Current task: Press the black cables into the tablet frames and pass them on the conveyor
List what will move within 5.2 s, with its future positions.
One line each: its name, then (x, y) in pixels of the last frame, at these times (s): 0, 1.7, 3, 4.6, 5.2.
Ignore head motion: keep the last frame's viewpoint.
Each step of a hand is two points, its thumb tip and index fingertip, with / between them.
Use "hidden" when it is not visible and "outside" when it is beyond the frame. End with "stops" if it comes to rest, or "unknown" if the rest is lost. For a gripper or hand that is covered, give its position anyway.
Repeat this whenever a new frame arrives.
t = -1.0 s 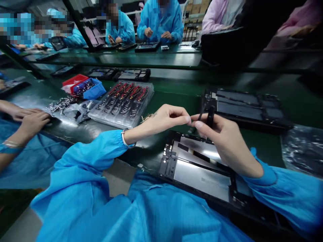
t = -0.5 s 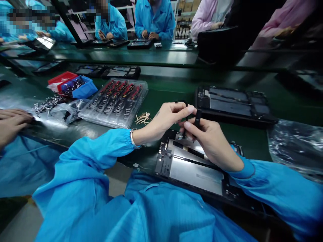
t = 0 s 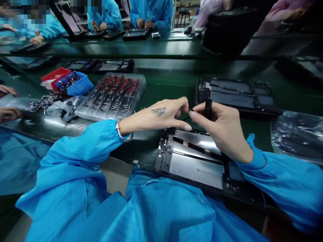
black tweezers: (208, 110) (206, 123) (232, 142) (233, 139) (228, 139)
thin black flex cable: (188, 116) (174, 143) (206, 139) (210, 139) (209, 138)
left hand: (192, 129)/(184, 118) (148, 160)/(152, 156) (183, 133)/(176, 137) (190, 139)/(198, 137) (191, 138)/(201, 136)
right hand: (189, 113)/(191, 116) (185, 130)/(188, 133) (221, 142)/(219, 145) (218, 139)/(224, 144) (219, 141)/(227, 146)

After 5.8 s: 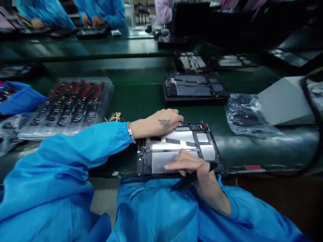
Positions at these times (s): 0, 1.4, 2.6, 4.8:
open tablet frame: (178, 149) (247, 91) (178, 114) (199, 60)
black tweezers: (194, 176) (280, 144) (227, 139) (193, 125)
black foam tray: hidden (165, 164) (177, 150) hidden
left hand: (179, 123)/(179, 125) (202, 101)/(176, 117) (175, 106)/(174, 98) unknown
right hand: (207, 169)/(170, 171) (246, 124)/(248, 118) (209, 143)/(193, 133) (181, 131)/(177, 118)

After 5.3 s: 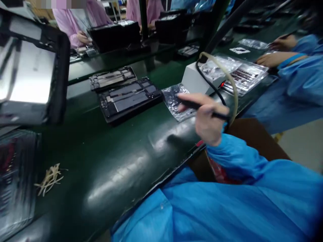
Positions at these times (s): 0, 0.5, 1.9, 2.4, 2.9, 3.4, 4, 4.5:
open tablet frame: hidden (126, 165) (172, 153) (172, 153) (150, 160) (137, 164) (132, 170) (130, 169)
black tweezers: (203, 109) (219, 109) outside outside outside (243, 126) (126, 124) (126, 124)
right hand: (205, 102)/(179, 95) (207, 112)/(206, 110) outside outside outside/(317, 135) unknown

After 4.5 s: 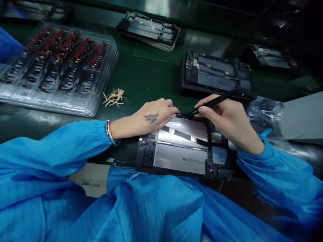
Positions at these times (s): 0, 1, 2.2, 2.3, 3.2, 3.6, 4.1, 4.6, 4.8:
black tweezers: (215, 101) (218, 102) (215, 103) (215, 103) (226, 110) (217, 115) (220, 107) stops
left hand: (174, 115)/(176, 115) (174, 115)/(176, 114) (180, 120)/(183, 121) (180, 120)/(181, 121) (176, 113)/(176, 116) stops
right hand: (196, 107)/(195, 108) (197, 107)/(196, 110) (198, 107)/(195, 110) (198, 107)/(194, 110) (199, 113)/(196, 115) (194, 119)/(190, 118) (199, 108)/(197, 111) stops

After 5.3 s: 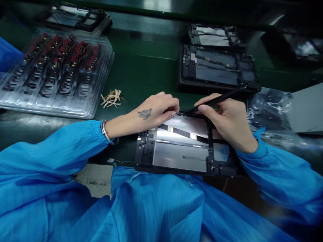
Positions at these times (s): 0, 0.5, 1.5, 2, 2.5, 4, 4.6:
black tweezers: (219, 99) (219, 97) hidden hidden hidden (191, 108) (233, 95)
thin black flex cable: hidden hidden hidden hidden (119, 50) (171, 92) (187, 96)
left hand: (174, 111)/(174, 115) (174, 111)/(174, 116) (76, 45)/(85, 48) (77, 65)/(77, 61) (103, 51)/(114, 58) (124, 87)/(128, 89) (188, 111)/(177, 107)

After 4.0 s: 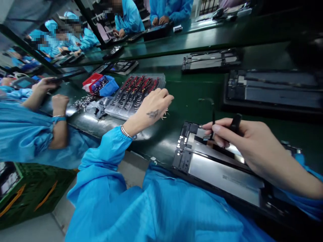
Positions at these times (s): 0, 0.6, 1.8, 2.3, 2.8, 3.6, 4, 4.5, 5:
black tweezers: (234, 126) (285, 118) hidden (266, 140) (305, 124) (290, 140) (294, 147) (290, 145) (287, 147)
thin black flex cable: (212, 111) (229, 115) hidden (206, 145) (232, 112) (232, 126) (240, 141) stops
left hand: (171, 105)/(173, 107) (231, 128)/(218, 124) (155, 163)/(158, 163) (166, 162)/(166, 156) (228, 115)/(214, 121) (216, 132)/(214, 130) (213, 133)/(208, 135) (217, 142)/(220, 139) (219, 142)/(220, 140)
right hand: (208, 126)/(214, 139) (230, 110)/(231, 116) unknown

